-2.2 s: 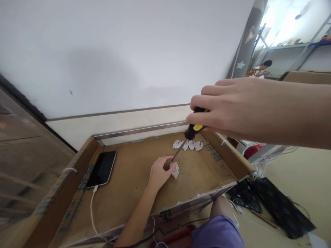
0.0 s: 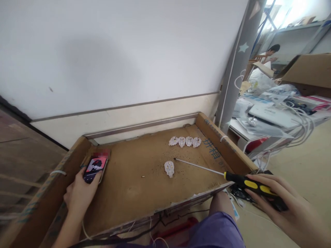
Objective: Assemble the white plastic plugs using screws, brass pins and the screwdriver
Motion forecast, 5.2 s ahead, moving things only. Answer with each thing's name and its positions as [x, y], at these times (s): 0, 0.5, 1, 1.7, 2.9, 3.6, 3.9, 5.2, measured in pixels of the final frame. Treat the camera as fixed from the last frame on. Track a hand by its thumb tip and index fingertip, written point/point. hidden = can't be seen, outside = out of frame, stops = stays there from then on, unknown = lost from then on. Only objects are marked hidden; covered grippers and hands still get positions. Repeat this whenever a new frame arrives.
black and yellow screwdriver: [233, 178] [231, 174] [240, 166] [225, 157] [193, 151] [191, 161] stops
smartphone: [96, 167] [104, 159] [103, 160] [101, 162] [101, 162] [104, 161] stops
left hand: [100, 171]/[83, 169] [111, 165]/[93, 157] unknown
right hand: [250, 195]/[248, 177] [249, 190]/[246, 172] [250, 175]/[279, 147] [243, 147]/[234, 145] [200, 148]/[207, 147] [199, 170]/[197, 161] stops

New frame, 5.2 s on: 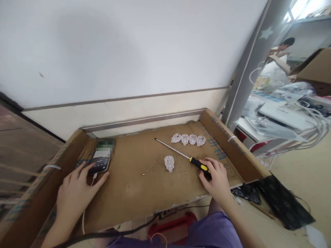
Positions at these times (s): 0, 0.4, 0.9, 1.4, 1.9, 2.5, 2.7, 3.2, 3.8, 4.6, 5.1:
black and yellow screwdriver: [193, 161] [193, 161] [193, 160] [193, 154] stops
translucent plug cover: hidden hidden hidden hidden [174, 149] [162, 146] [163, 144] [164, 142] [164, 143] [166, 145] [166, 146]
brass pin: hidden hidden hidden hidden hidden hidden hidden [153, 177] [153, 177] [154, 163] hidden
left hand: [103, 173]/[92, 164] [102, 169]/[99, 166] [132, 168]/[129, 155] [169, 170]/[167, 158] [173, 170]/[167, 156] [156, 153]/[154, 147] [148, 147]/[146, 143] [101, 170]/[98, 165] [102, 170]/[99, 166] [154, 162]/[152, 165] [163, 147]/[161, 147]
right hand: [202, 171]/[200, 162] [202, 171]/[200, 162] [202, 168]/[200, 160] [164, 163]/[168, 157] [170, 151]/[172, 147] [162, 146]/[163, 144] [164, 146]/[165, 144] [166, 143]/[167, 143] stops

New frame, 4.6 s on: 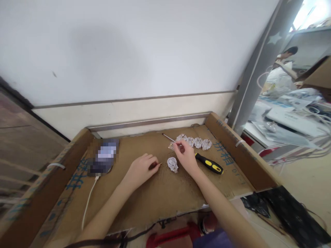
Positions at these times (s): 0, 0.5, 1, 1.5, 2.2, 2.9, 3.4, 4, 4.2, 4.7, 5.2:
brass pin: [159, 165] hidden hidden hidden [162, 152] stops
left hand: [159, 163]/[157, 167] [168, 149]/[166, 149] [166, 148]/[165, 150] [161, 147]/[161, 148] [107, 166]/[99, 162] [112, 163]/[105, 152] [168, 150]/[169, 144] [171, 156]/[172, 152] [172, 157]/[171, 153] [172, 163]/[175, 162] [161, 151]/[163, 146]

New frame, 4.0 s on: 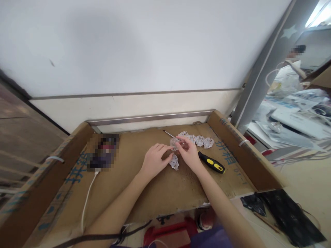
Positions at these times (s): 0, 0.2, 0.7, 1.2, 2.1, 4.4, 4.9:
black and yellow screwdriver: [201, 156] [201, 156] [201, 156] [201, 156] [201, 156] hidden [260, 159]
translucent plug cover: [174, 144] [174, 144] [178, 145] [176, 145] [176, 145] [185, 167] [186, 168]
left hand: [172, 154]/[173, 150] [173, 155]/[172, 150] [173, 161]/[175, 160] [161, 149]/[164, 143] [110, 162]/[105, 158] [177, 169]/[178, 158] [190, 171]/[191, 166]

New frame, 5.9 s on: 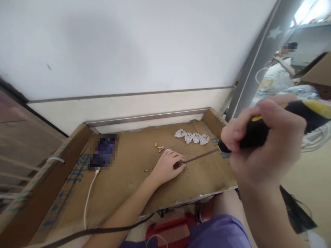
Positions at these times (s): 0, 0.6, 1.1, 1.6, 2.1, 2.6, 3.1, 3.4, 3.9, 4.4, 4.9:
black and yellow screwdriver: [226, 145] [209, 128] [203, 126] [207, 126] [205, 128] [202, 126] [209, 125] [207, 125] [214, 130] [216, 135] [210, 132]
smartphone: [103, 152] [103, 152] [103, 152] [107, 151] [110, 151] [118, 150] stops
translucent plug cover: [182, 163] [183, 162] [184, 164] [194, 154] [194, 154] [186, 162] [185, 164] [186, 165] [187, 166] [184, 165] [184, 163]
left hand: [184, 165]/[185, 164] [184, 165]/[184, 165] [185, 165]/[185, 164] [109, 161]/[104, 156] [115, 161]/[111, 152] [185, 162]/[182, 163] [185, 164]/[182, 165] [184, 164]/[182, 165] [184, 164]/[183, 166] [184, 166]/[183, 163] [184, 166]/[183, 163]
right hand: [254, 104]/[264, 114] [215, 88]/[220, 96] [198, 88]/[202, 89] [207, 84]/[207, 93] [199, 93]/[209, 91] [202, 93]/[208, 91] [216, 82]/[218, 95] [226, 80]/[215, 98] [226, 86]/[230, 102] [264, 60]/[238, 100] [241, 66]/[223, 98]

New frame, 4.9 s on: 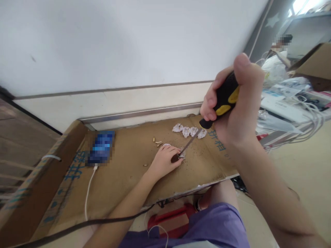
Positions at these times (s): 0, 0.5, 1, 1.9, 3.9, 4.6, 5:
black and yellow screwdriver: [206, 123] [207, 122] [206, 120] [194, 122] [204, 119] [206, 120] [201, 120]
right hand: [238, 50]/[220, 87] [233, 51]/[218, 88] [241, 44]/[218, 85] [191, 76]/[198, 84] [219, 63]/[210, 96] [215, 68]/[210, 101] [202, 67]/[207, 85]

